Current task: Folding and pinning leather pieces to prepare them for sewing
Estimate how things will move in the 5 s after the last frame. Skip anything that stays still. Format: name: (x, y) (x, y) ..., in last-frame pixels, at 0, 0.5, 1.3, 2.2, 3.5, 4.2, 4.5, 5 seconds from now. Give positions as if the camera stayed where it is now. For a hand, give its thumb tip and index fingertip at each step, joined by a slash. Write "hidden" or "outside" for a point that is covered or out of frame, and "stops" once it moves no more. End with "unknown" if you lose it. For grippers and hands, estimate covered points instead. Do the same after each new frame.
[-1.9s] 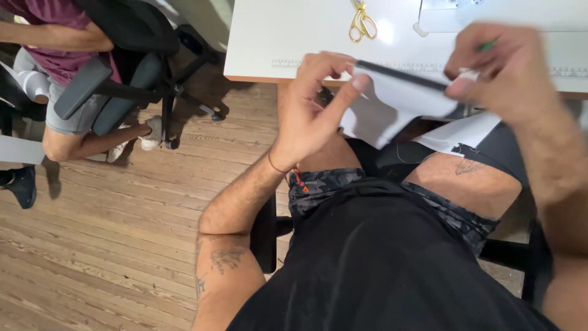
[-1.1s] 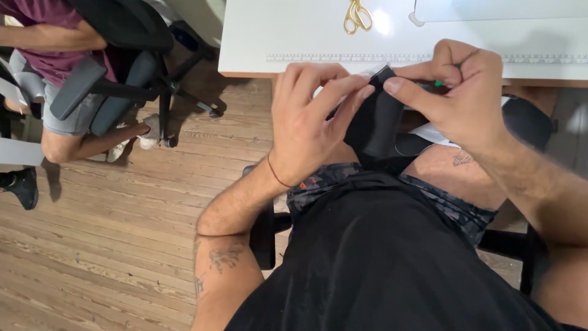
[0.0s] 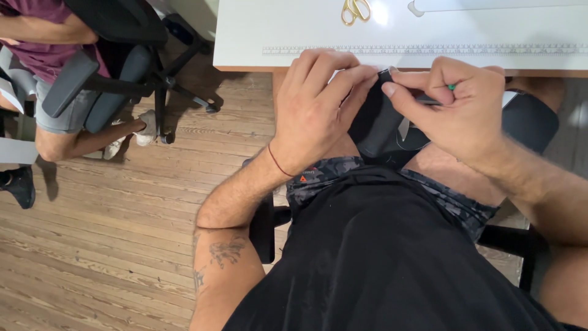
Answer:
black and white stitched leather piece: (377, 115) (372, 115) (384, 42) (355, 58) (371, 50) (376, 81) (391, 95) (405, 90)
green-handled seam ripper: (451, 87) (455, 83) hidden (386, 122) (374, 84) (475, 34) (487, 55) (496, 80)
left hand: (372, 73)/(369, 68) (343, 68)/(343, 67) (352, 71)/(351, 94) (340, 111)/(347, 121) (335, 99)/(349, 100) (337, 72)/(321, 105) (345, 76)/(337, 99) (375, 83)/(353, 71)
right hand: (391, 83)/(447, 113) (392, 87)/(456, 109) (533, 6)/(496, 35) (364, 104)/(375, 100) (374, 77)/(368, 72) (507, 26)/(464, 19) (479, 64)/(462, 69) (423, 82)/(487, 106)

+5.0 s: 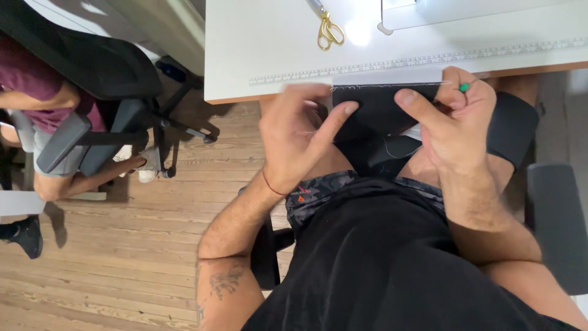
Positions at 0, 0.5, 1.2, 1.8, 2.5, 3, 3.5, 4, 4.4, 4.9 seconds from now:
black and white stitched leather piece: (381, 106) (376, 115) (399, 113) (387, 127) (389, 124) (395, 118) (388, 125) (398, 120) stops
green-handled seam ripper: (464, 87) (457, 108) (488, 99) hidden hidden hidden hidden hidden hidden hidden
left hand: (352, 104)/(330, 96) (345, 100)/(342, 100) (363, 122)/(330, 105) (362, 109)/(352, 101) (351, 107)/(351, 99) (311, 83)/(308, 78) (348, 108)/(346, 107) (340, 103)/(331, 87) (360, 110)/(356, 108) (363, 122)/(349, 129)
right hand: (399, 96)/(460, 111) (393, 107)/(452, 132) (417, 98)/(473, 119) (378, 131)/(379, 100) (384, 126)/(391, 102) (394, 119)/(401, 98) (381, 135)/(386, 114) (397, 128)/(406, 107) (386, 132)/(390, 116) (394, 117)/(399, 96)

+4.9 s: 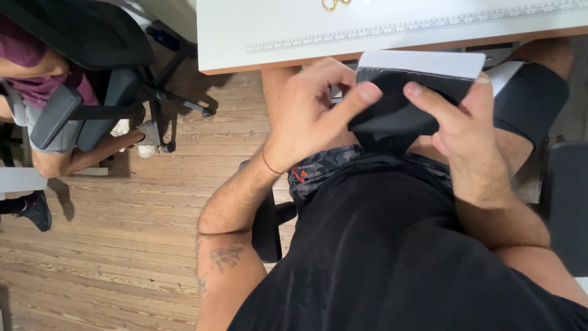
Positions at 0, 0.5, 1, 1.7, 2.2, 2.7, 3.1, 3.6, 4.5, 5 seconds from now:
black and white stitched leather piece: (409, 90) (399, 49) (391, 49) (392, 54) (385, 48) (383, 49) (378, 54) (380, 51) (375, 48) (375, 48)
green-handled seam ripper: hidden (538, 4) (395, 89) (386, 83) (386, 82) (387, 81) (389, 66) (391, 76) (387, 70) (387, 71)
left hand: (374, 89)/(358, 99) (363, 68)/(353, 95) (365, 95)/(371, 73) (364, 93)/(369, 72) (353, 86)/(358, 61) (357, 90)/(359, 65) (360, 85)/(362, 62) (355, 84)/(358, 59) (349, 77)/(354, 53) (354, 81)/(355, 58)
right hand: (408, 84)/(415, 59) (546, 12)/(520, 11) (389, 90)/(403, 85) (382, 81)/(390, 83) (380, 79)/(390, 79) (382, 80)/(394, 77) (380, 66)/(394, 65) (385, 76)/(396, 77) (380, 69)/(392, 70) (379, 72)/(393, 73)

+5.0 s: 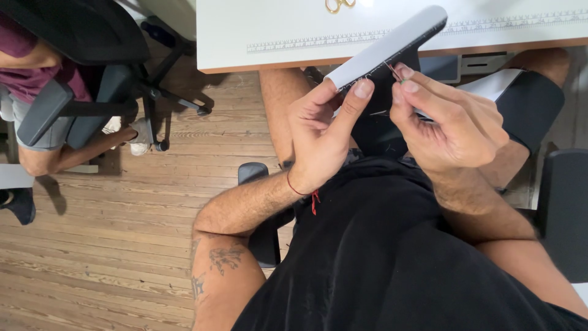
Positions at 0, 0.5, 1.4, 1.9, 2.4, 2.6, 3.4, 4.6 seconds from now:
black and white stitched leather piece: (390, 57) (387, 58) (373, 61) (371, 62) (369, 64) (367, 64) stops
green-handled seam ripper: (401, 81) (412, 73) (382, 75) (407, 60) (387, 77) (385, 75) (381, 78) (378, 81)
left hand: (367, 90)/(369, 67) (361, 82)/(362, 56) (365, 83)/(364, 63) (349, 75)/(350, 59) (354, 79)/(354, 60) (355, 80)/(354, 60) (351, 79)/(356, 62) (347, 79)/(355, 71)
right hand: (392, 82)/(408, 84) (400, 63)/(412, 70) (373, 77)/(385, 79) (401, 75)/(408, 78) (381, 74)/(390, 79) (378, 75)/(391, 78) (376, 76)/(388, 83) (372, 86)/(384, 86)

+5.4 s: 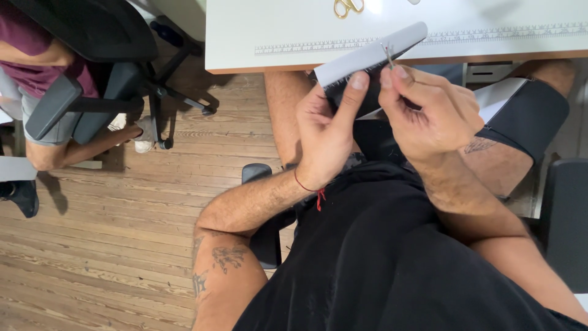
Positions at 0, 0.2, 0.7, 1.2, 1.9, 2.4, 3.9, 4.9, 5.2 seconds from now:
black and white stitched leather piece: (370, 66) (368, 66) (368, 67) (387, 46) (423, 131) (403, 134) (394, 140) (398, 124) (401, 125)
green-handled seam ripper: (392, 66) (388, 86) (387, 86) (501, 56) (499, 82) (476, 85) hidden (484, 104) (487, 105)
left hand: (360, 81)/(361, 62) (355, 81)/(360, 74) (355, 81)/(360, 72) (368, 72)/(392, 46) (387, 164)/(377, 142) (375, 116)/(378, 119) (403, 143)/(392, 96) (394, 127)/(371, 81) (394, 123)/(365, 89)
right hand: (387, 67)/(398, 75) (379, 80)/(391, 87) (380, 82)/(392, 88) (513, 43)/(500, 47) (466, 71)/(454, 57) (442, 88)/(437, 81) (411, 126)/(412, 118) (447, 98)/(443, 107) (444, 99)/(445, 106)

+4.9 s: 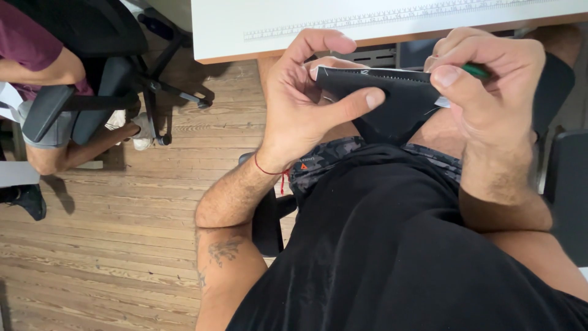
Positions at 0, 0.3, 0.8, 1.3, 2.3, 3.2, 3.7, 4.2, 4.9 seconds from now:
black and white stitched leather piece: (384, 97) (387, 97) (386, 95) (379, 89) (382, 94) (377, 88) (362, 82) (360, 90) (357, 95)
green-handled seam ripper: (473, 70) (477, 71) (483, 67) (479, 68) (435, 70) (434, 66) (416, 69) (410, 75) (404, 72)
left hand: (378, 98)/(351, 50) (378, 94)/(345, 60) (379, 94)/(343, 66) (356, 77)/(322, 65) (367, 84)/(328, 68) (361, 73)/(323, 63) (378, 80)/(348, 28) (378, 87)/(351, 43) (383, 91)/(363, 43)
right hand: (434, 67)/(432, 77) (432, 67)/(434, 76) (437, 65)/(436, 69) (478, 61)/(491, 44) (430, 61)/(440, 69) (447, 59)/(443, 60) (428, 62)/(424, 68) (427, 73)/(413, 68) (419, 71)/(410, 77)

